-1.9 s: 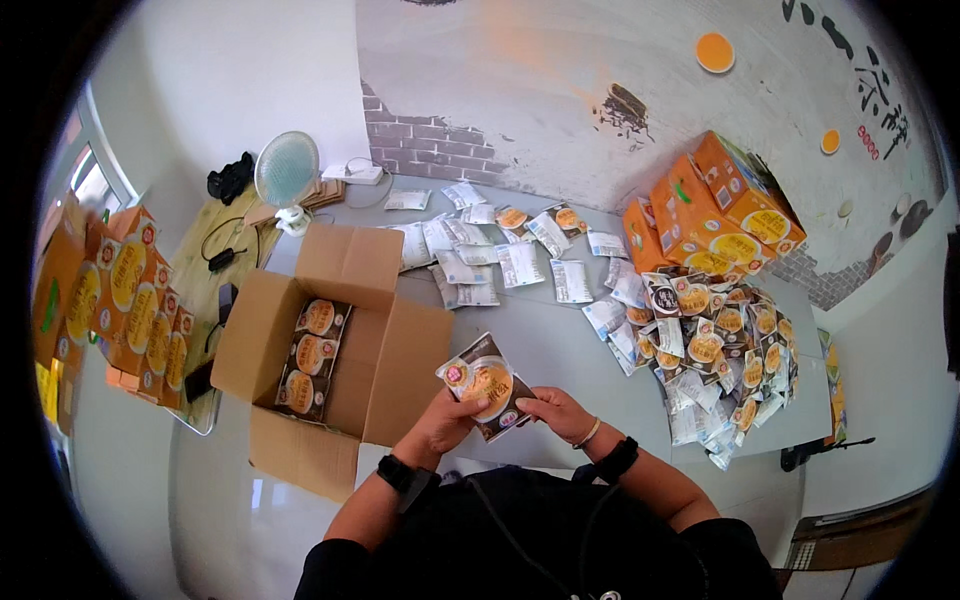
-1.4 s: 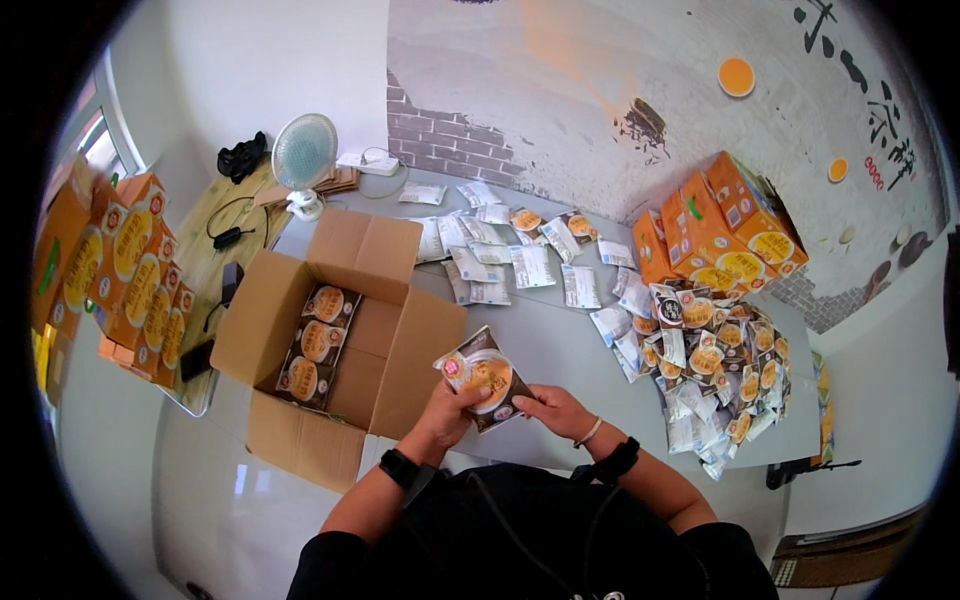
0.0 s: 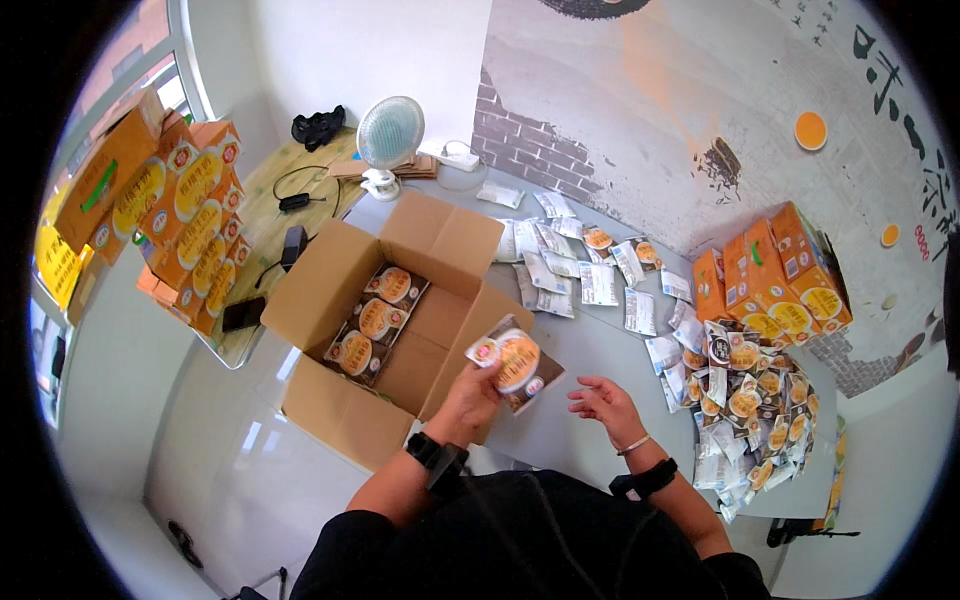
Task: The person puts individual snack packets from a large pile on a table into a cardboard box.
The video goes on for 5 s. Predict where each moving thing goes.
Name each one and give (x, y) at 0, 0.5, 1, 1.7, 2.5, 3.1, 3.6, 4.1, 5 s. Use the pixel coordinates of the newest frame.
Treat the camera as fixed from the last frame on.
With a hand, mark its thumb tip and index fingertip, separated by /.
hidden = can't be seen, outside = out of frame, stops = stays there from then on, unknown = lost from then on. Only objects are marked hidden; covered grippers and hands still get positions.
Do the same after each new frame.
brown and orange walnut milk packet: (514, 363) (419, 314) (425, 308) (422, 302) (443, 304) stops
brown and orange walnut milk packet: (744, 402) (744, 402) (744, 402) (744, 402) (731, 403) (736, 405) (724, 407) (639, 393) (548, 425)
left hand: (500, 360)/(506, 345) (406, 311)/(413, 307) (427, 320)/(423, 319) (408, 299)/(408, 307) (434, 319)/(443, 312) (453, 344)/(465, 342) (481, 341)/(496, 339) (552, 374)/(560, 370) (541, 418)/(552, 408)
right hand: (588, 393)/(581, 384) (642, 408)/(633, 406) (663, 433)/(654, 431) (669, 423)/(659, 422) (733, 409)/(743, 408) (727, 415)/(745, 412) (715, 415)/(723, 405) (637, 409)/(641, 387) (577, 387)/(569, 396)

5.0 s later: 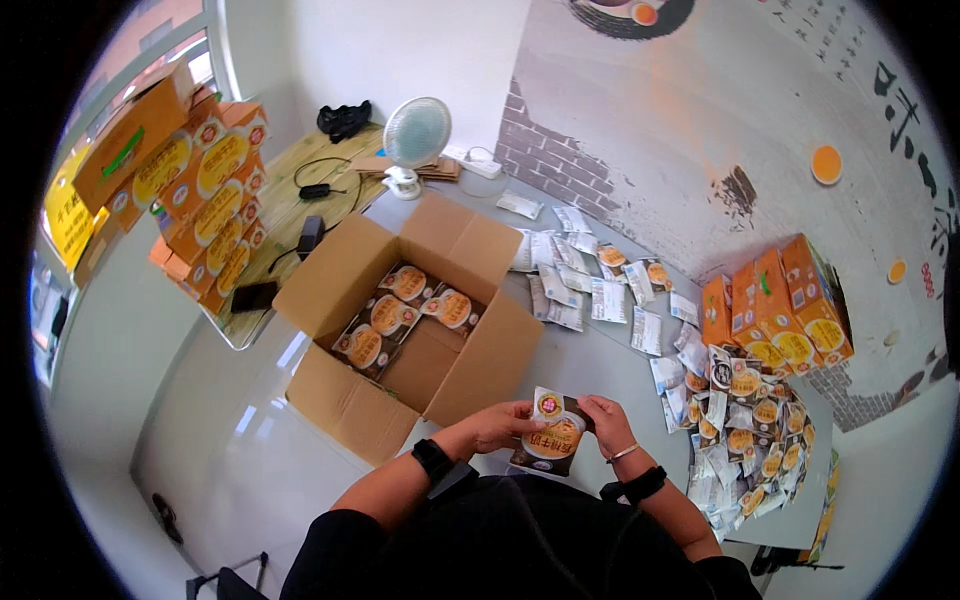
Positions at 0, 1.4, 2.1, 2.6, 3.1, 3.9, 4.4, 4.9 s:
brown and orange walnut milk packet: (550, 433) (420, 339) (430, 338) stops
dark brown and white chocolate milk packet: (720, 371) (720, 371) (720, 371) (720, 371) (720, 371) (713, 366) (715, 366) (669, 389)
left hand: (545, 426)/(556, 417) (421, 360)/(422, 348) (401, 332)/(407, 339) (405, 329)/(409, 344) (414, 339)/(421, 337) (416, 370)/(422, 364) (446, 368)/(457, 365) (513, 387)/(528, 389)
right hand: (582, 399)/(573, 407) (629, 427)/(617, 425) (643, 431)/(632, 429) (684, 413)/(676, 411) (716, 399)/(711, 399) (719, 379)/(714, 381) (717, 377)/(714, 377) (679, 402)/(679, 406)

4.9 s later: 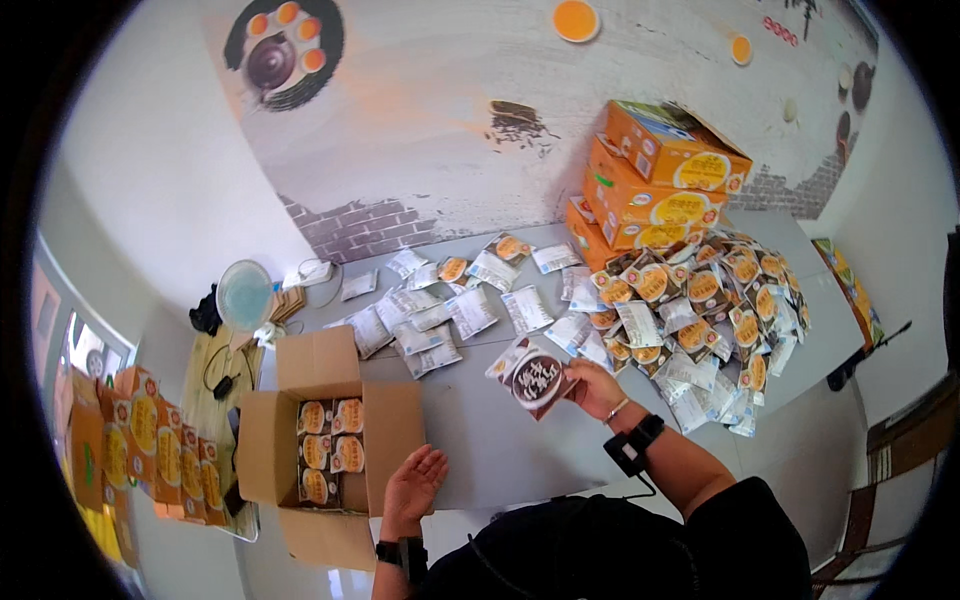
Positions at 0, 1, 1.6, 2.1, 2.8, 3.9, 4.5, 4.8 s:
dark brown and white chocolate milk packet: (533, 376) (444, 473) (386, 479) (337, 472) (375, 483) (350, 487) stops
left hand: (412, 457)/(426, 450) (439, 475)/(446, 458) (379, 477)/(387, 459) (329, 472)/(329, 459) (361, 483)/(357, 480) (341, 443)/(350, 439) (371, 452)/(385, 450) (383, 459)/(394, 454)
right hand: (570, 369)/(573, 373) (485, 472)/(486, 477) (458, 468)/(457, 471) (487, 445)/(481, 451) (505, 447)/(499, 451) (592, 359)/(584, 363) (646, 292)/(639, 297) (649, 275)/(645, 281)

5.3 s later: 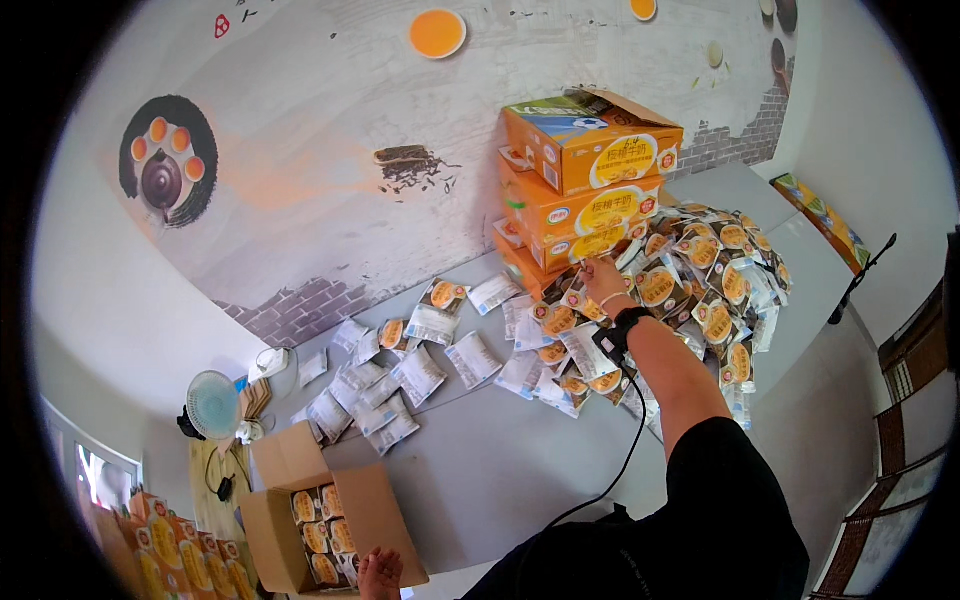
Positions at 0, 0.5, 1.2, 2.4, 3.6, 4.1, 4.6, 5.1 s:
brown and orange walnut milk packet: (588, 280) (581, 286) (555, 334) (431, 536) (306, 524) (319, 491) stops
left hand: (367, 557)/(377, 549) (367, 555)/(379, 546) (373, 532)/(383, 527) (426, 544)/(428, 527) (307, 532)/(303, 523) (316, 495)/(321, 493) (336, 506)/(323, 493) (299, 504)/(307, 501)
right hand: (583, 274)/(589, 268) (587, 284)/(590, 278) (569, 313)/(577, 309) (428, 499)/(429, 501) (453, 497)/(450, 496) (520, 492)/(515, 487) (532, 488)/(529, 485) (517, 469)/(515, 468)

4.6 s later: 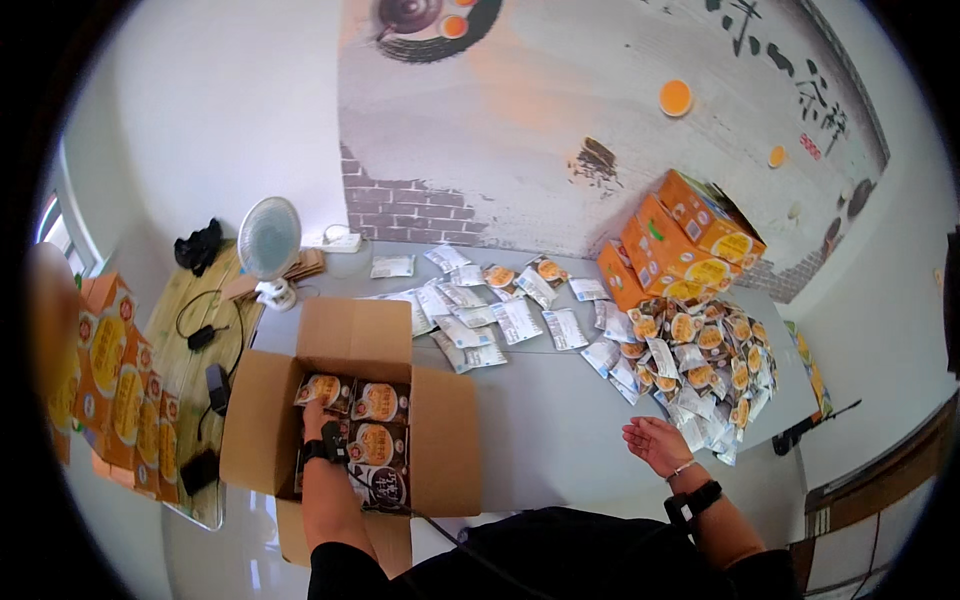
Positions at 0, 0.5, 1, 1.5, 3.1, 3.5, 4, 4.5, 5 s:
brown and orange walnut milk packet: (682, 327) (682, 327) (682, 327) (682, 327) (667, 314) (668, 316) (686, 310) (618, 367) (547, 439)
left hand: (335, 416)/(324, 396) (301, 395)/(309, 396) (320, 404)/(328, 396) (365, 416)/(378, 403) (439, 473)/(450, 455) (442, 475)/(454, 455) (453, 448)/(467, 433) (503, 432)/(509, 425) (531, 449)/(534, 436)
right hand: (645, 421)/(635, 423) (632, 407)/(622, 409) (647, 387)/(637, 389) (661, 366)/(655, 368) (661, 319)/(663, 313) (670, 328)/(668, 326) (682, 320)/(680, 312) (629, 349)/(625, 353) (561, 407)/(557, 414)

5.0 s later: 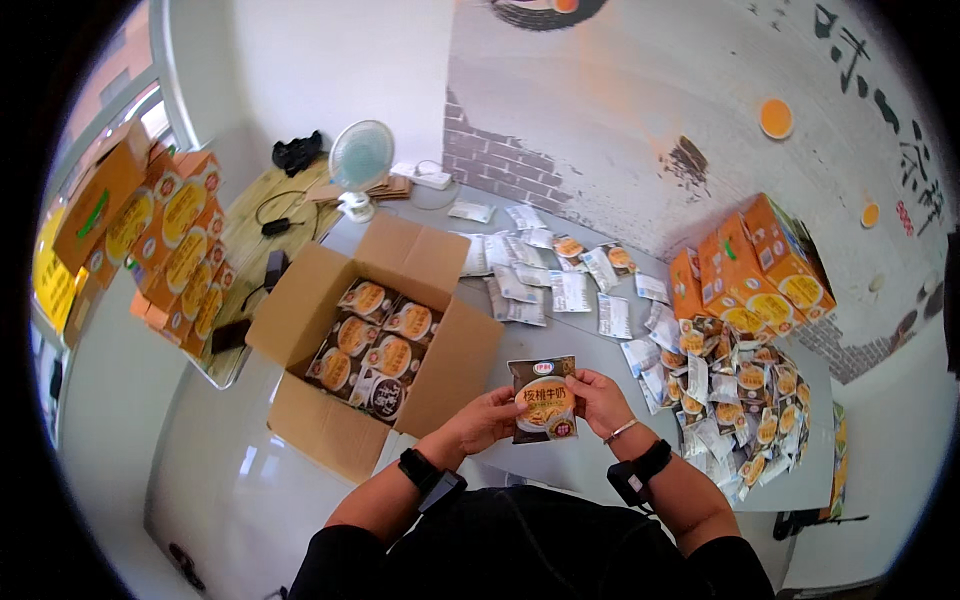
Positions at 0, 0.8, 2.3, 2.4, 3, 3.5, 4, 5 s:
brown and orange walnut milk packet: (543, 399) (428, 344) (415, 318) stops
left hand: (524, 402)/(535, 394) (414, 353)/(417, 345) (327, 320)/(321, 148) (343, 371)/(312, 112) (567, 385)/(596, 154) (651, 346)/(670, 147) (559, 295)/(550, 260) (463, 338)/(474, 327)
right hand: (571, 376)/(565, 381) (562, 390)/(550, 384) (633, 406)/(621, 403) (629, 404)/(617, 401) (644, 416)/(631, 411) (656, 418)/(644, 415) (673, 397)/(668, 395) (716, 412)/(722, 402)

